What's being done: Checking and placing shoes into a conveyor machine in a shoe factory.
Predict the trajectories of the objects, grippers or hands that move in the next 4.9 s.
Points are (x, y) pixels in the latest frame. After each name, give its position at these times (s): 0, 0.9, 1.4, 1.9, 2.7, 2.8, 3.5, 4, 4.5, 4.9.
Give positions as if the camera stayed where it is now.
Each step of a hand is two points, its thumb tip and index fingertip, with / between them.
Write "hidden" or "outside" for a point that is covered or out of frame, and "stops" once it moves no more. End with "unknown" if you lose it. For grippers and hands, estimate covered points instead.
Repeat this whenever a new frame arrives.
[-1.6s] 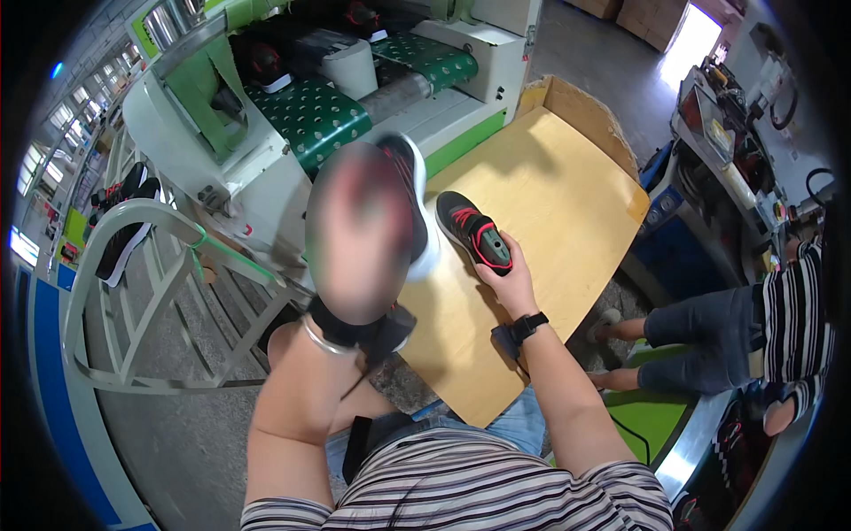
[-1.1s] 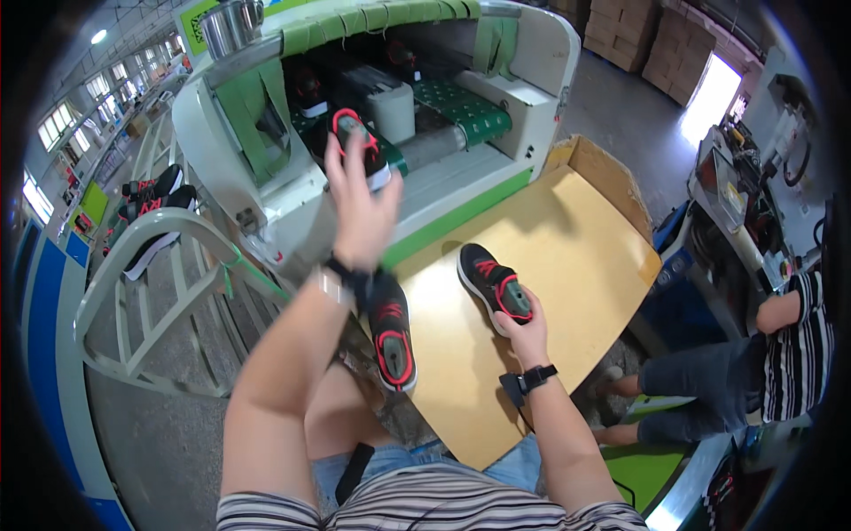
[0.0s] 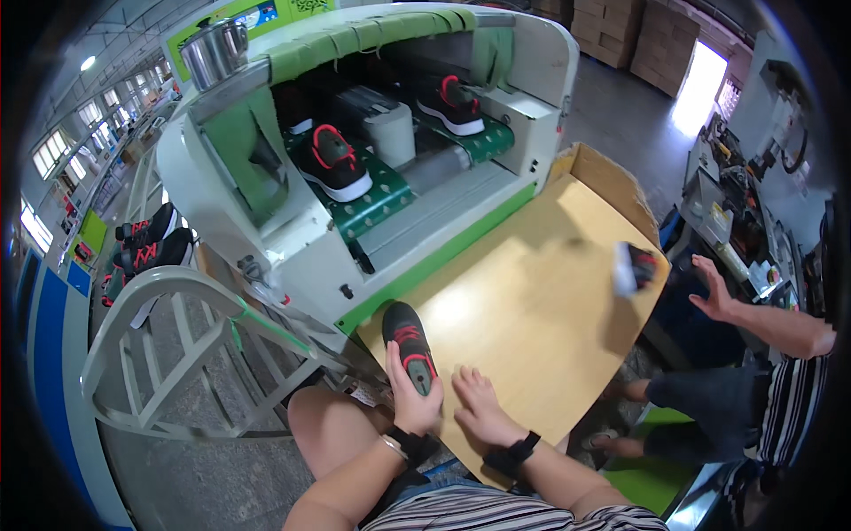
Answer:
black and red sneaker: (410, 348) (412, 348) (421, 332) (359, 166) (308, 137) stops
black and red sneaker: (636, 268) (530, 252) (541, 324) (539, 329) (415, 133) stops
black and red sneaker: hidden hidden hidden hidden (509, 241) (509, 241) (534, 242) (527, 264) (460, 352) (454, 356)
left hand: (435, 380)/(392, 345) (431, 378)/(391, 342) (418, 338)/(386, 292) (400, 169)/(338, 147) outside outside outside outside outside outside
right hand: (455, 410)/(453, 375) (503, 291)/(537, 249) (543, 348)/(564, 320) (543, 352)/(563, 329) (437, 184)/(446, 135) (435, 210)/(442, 160) (509, 262)/(527, 240) (530, 238)/(557, 236) (484, 356)/(466, 335) (485, 369)/(473, 336)

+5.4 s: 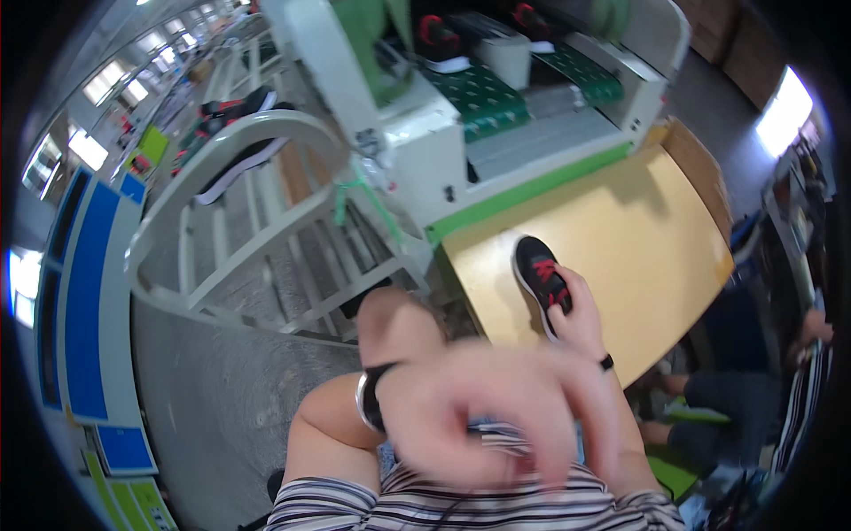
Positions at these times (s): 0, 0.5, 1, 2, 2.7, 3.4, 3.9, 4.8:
black and red sneaker: (543, 281) (542, 274) (539, 274) (537, 291) (548, 291) (563, 281) (608, 47) (576, 53)
black and red sneaker: hidden (747, 263) (747, 263) (660, 240) (605, 139) (434, 52) stops
black and red sneaker: hidden hidden hidden hidden hidden (630, 181) (630, 181) (587, 321)
left hand: (534, 441)/(554, 448) (513, 318)/(495, 276) (511, 319)/(493, 276) (508, 319)/(491, 275) (519, 137)/(585, 152) (508, 184)/(509, 185) (518, 302)/(494, 249) (522, 289)/(504, 245)
right hand: (559, 304)/(559, 270) (557, 304)/(561, 269) (556, 305)/(560, 270) (631, 256)/(657, 246) (564, 315)/(611, 268) (580, 294)/(593, 275) (591, 66)/(611, 49) (584, 321)/(603, 277)

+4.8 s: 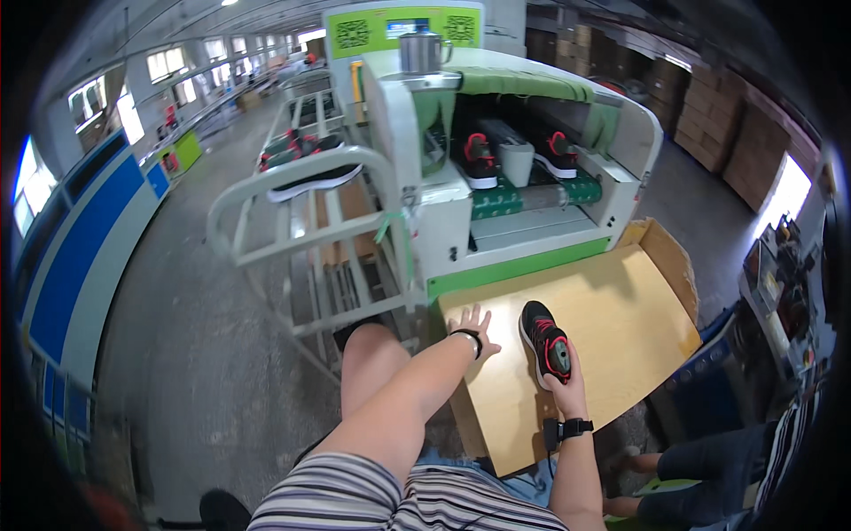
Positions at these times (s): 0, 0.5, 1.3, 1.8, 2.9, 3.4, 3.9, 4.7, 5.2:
black and red sneaker: hidden hidden (555, 288) (555, 288) (555, 288) (555, 288) (555, 288) (555, 288) (577, 269)
left hand: (497, 350)/(486, 312) (513, 334)/(509, 310) (498, 349)/(500, 325) (495, 350)/(497, 329) unknown
right hand: (550, 376)/(569, 339) (543, 378)/(563, 352) (537, 376)/(562, 361) stops

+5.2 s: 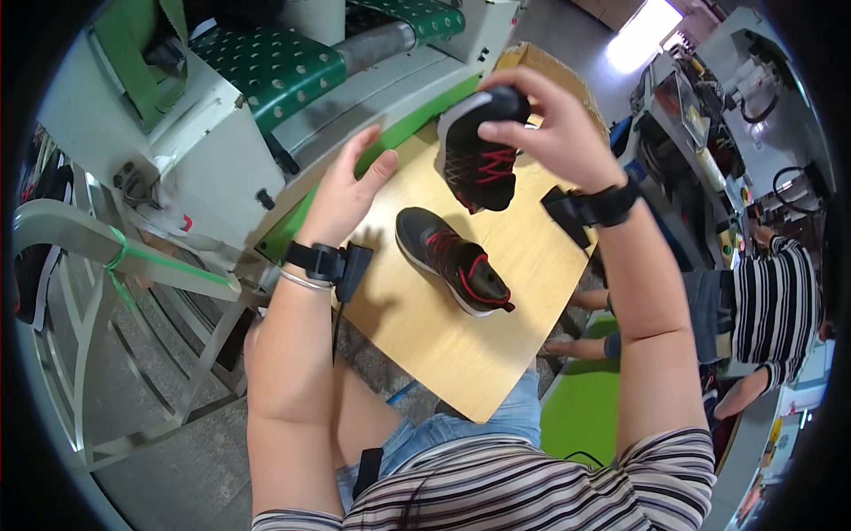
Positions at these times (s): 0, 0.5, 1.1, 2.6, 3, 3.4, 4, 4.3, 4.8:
black and red sneaker: (453, 260) (453, 260) (476, 27) outside stops
black and red sneaker: (481, 146) (351, 90) (287, 63) (224, 31) stops
black and red sneaker: (487, 132) (487, 132) (487, 132) (459, 199) (444, 218) (346, 127) (444, 188) (440, 184) (283, 46)
black and red sneaker: hidden hidden hidden (474, 116) (449, 126) (486, 125) (508, 164) (506, 183) outside
left hand: (393, 158)/(378, 130) (293, 107)/(384, 88) (306, 115)/(332, 99) (475, 253)/(425, 200) (454, 229)/(435, 187) (369, 180)/(328, 112) (452, 211)/(427, 220) (435, 189)/(444, 196) (272, 96)/(335, 76)
right hand: (487, 129)/(486, 91) (476, 236)/(486, 178) (517, 40)/(527, 24) (460, 241)/(468, 204) (452, 120)/(441, 102) (461, 180)/(462, 136) (495, 186)/(533, 168) (514, 205)/(536, 177) outside

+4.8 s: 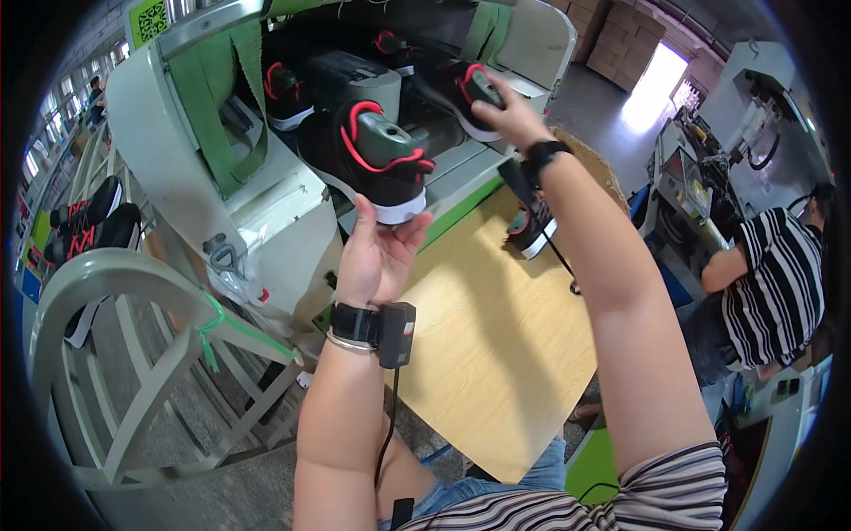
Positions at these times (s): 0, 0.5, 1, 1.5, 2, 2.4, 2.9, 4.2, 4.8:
black and red sneaker: (366, 159) (340, 132) stops
black and red sneaker: (461, 96) (440, 81) stops
black and red sneaker: (532, 228) (429, 275) (449, 299) (503, 328) (507, 337) (497, 350) (498, 347) (490, 346) (490, 346)
black and red sneaker: hidden hidden hidden hidden hidden hidden (694, 325) (488, 213) (510, 247)
left hand: (345, 196)/(396, 183) (362, 212)/(388, 199) (420, 310)/(424, 266) (461, 358)/(467, 326) (424, 335)/(423, 287) (423, 333)/(424, 282) (433, 337)/(428, 286) (454, 310)/(438, 283) (456, 313)/(439, 281)
right hand: (478, 101)/(501, 68) (461, 254)/(467, 232) (490, 314)/(497, 303) (503, 370)/(525, 353) (487, 366)/(505, 337) (484, 380)/(502, 345) (490, 381)/(508, 346) (485, 224)/(514, 202) (512, 280)/(535, 231)

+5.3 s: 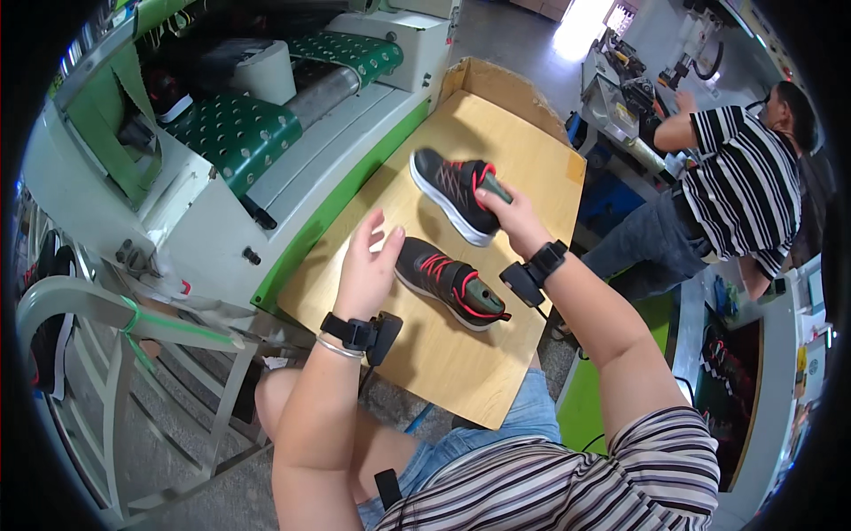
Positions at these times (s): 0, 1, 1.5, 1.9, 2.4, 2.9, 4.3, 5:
black and red sneaker: (449, 283) (397, 22) (293, 29) stops
black and red sneaker: (455, 194) (240, 129) (207, 119) stops
black and red sneaker: hidden (415, 146) (415, 146) (464, 181) (436, 299) (438, 305) (433, 311) (431, 295)
left hand: (400, 233)/(380, 214) (256, 174)/(303, 152) (263, 184)/(289, 157) (298, 201)/(311, 184) (403, 263)/(406, 261) (401, 261)/(403, 261) (407, 263)/(403, 257) (410, 272)/(405, 265)
right hand: (477, 193)/(477, 182) (428, 31)/(442, 11) (402, 159)/(428, 120) (486, 200)/(501, 177) (432, 313)/(437, 273) (432, 312)/(437, 274) (436, 313)/(443, 274) (412, 194)/(412, 169)

